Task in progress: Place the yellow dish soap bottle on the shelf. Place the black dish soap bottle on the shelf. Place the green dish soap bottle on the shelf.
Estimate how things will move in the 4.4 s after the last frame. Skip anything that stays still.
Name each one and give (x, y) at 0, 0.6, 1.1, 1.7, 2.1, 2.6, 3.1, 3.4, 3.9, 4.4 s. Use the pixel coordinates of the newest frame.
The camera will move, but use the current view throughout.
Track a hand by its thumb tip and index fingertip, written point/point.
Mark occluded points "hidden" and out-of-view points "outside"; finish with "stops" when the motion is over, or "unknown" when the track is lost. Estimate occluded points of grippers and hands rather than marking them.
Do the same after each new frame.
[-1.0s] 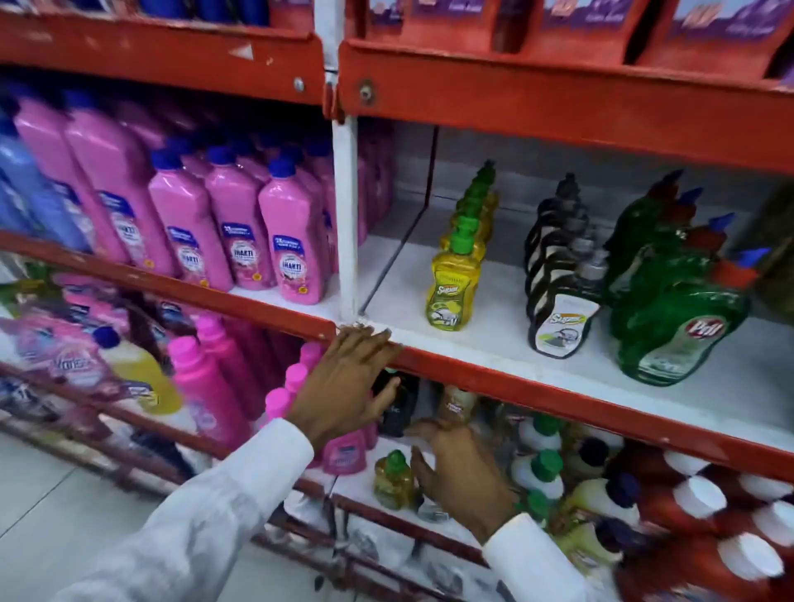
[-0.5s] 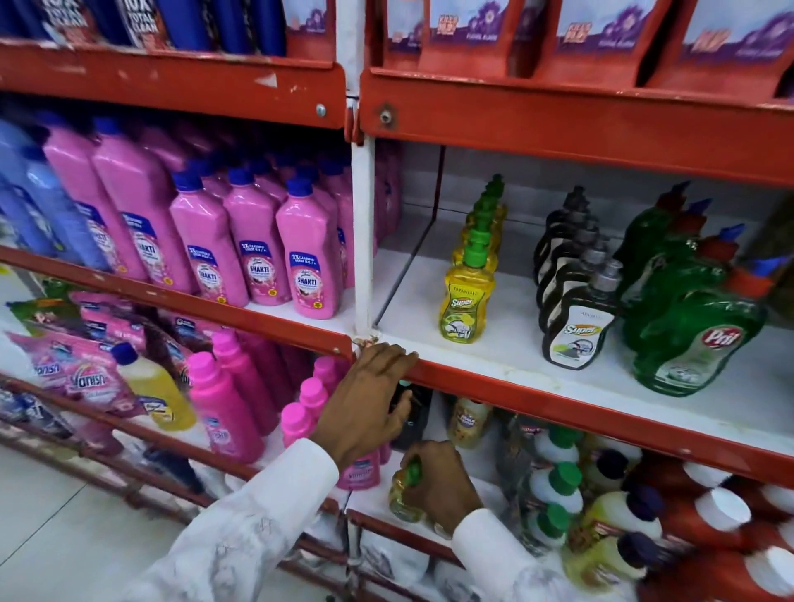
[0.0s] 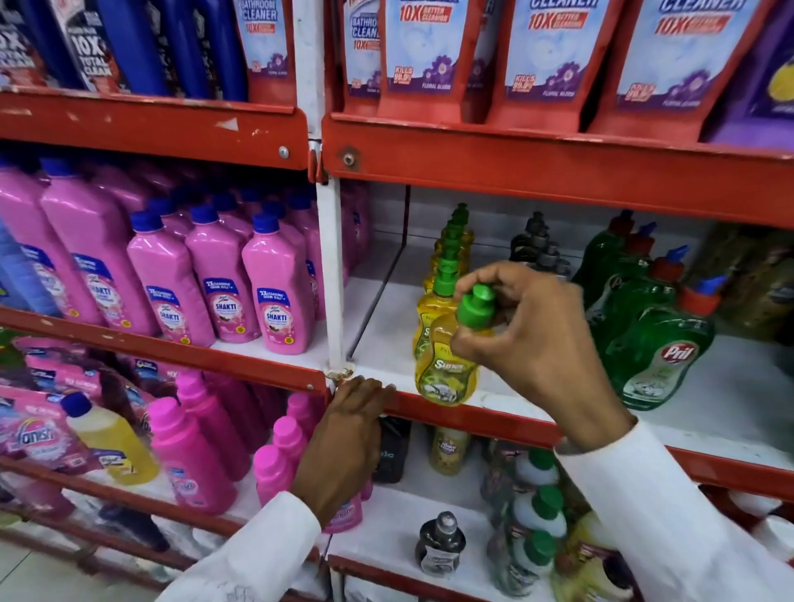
yellow dish soap bottle with green cap: (449, 354) (433, 344) stops
black dish soap bottle with grey cap: (440, 546) (440, 546) (440, 546) (494, 490) (593, 352) (550, 371) stops
green Pril dish soap bottle: hidden hidden hidden outside outside outside outside outside (739, 380) (699, 384)
left hand: (367, 421)/(392, 389) (388, 434)/(391, 386) (405, 448)/(396, 390) (411, 447)/(394, 390) (489, 438)/(489, 396) (501, 454)/(502, 412) (599, 482)/(617, 439) (599, 480)/(612, 436) (598, 478)/(604, 431) (639, 438)/(626, 398)
right hand: (459, 342)/(456, 298) (440, 334)/(437, 279) (449, 522)/(447, 489) (498, 490)/(496, 448) (597, 335)/(606, 287) (555, 353)/(560, 304) (786, 443)/outside outside (681, 391)/(758, 386) (699, 423)/(719, 391)

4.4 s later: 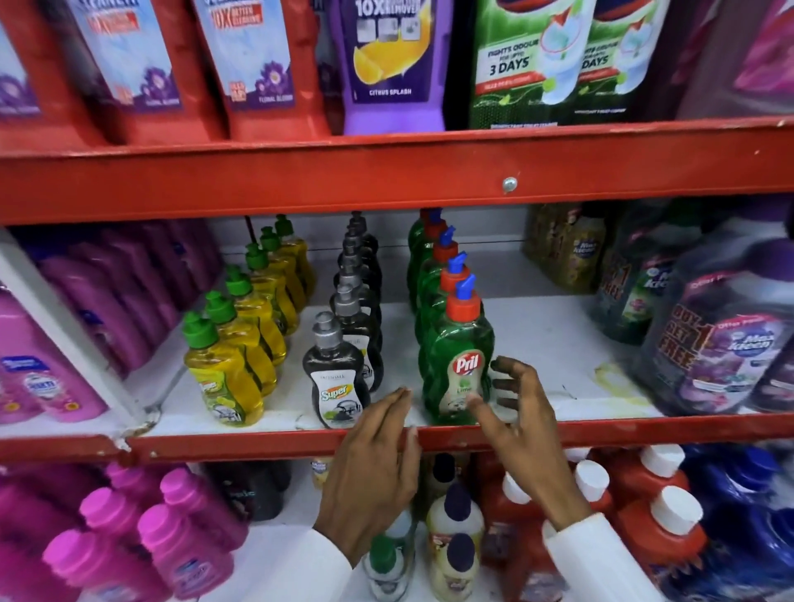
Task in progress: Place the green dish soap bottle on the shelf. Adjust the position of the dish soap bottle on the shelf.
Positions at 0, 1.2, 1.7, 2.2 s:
left hand: (416, 428)/(411, 388) (315, 410)/(296, 373) (338, 417)/(335, 385) (280, 414)/(283, 397)
right hand: (464, 400)/(495, 361) (373, 422)/(367, 386) (372, 410)/(365, 382) (357, 413)/(353, 389)

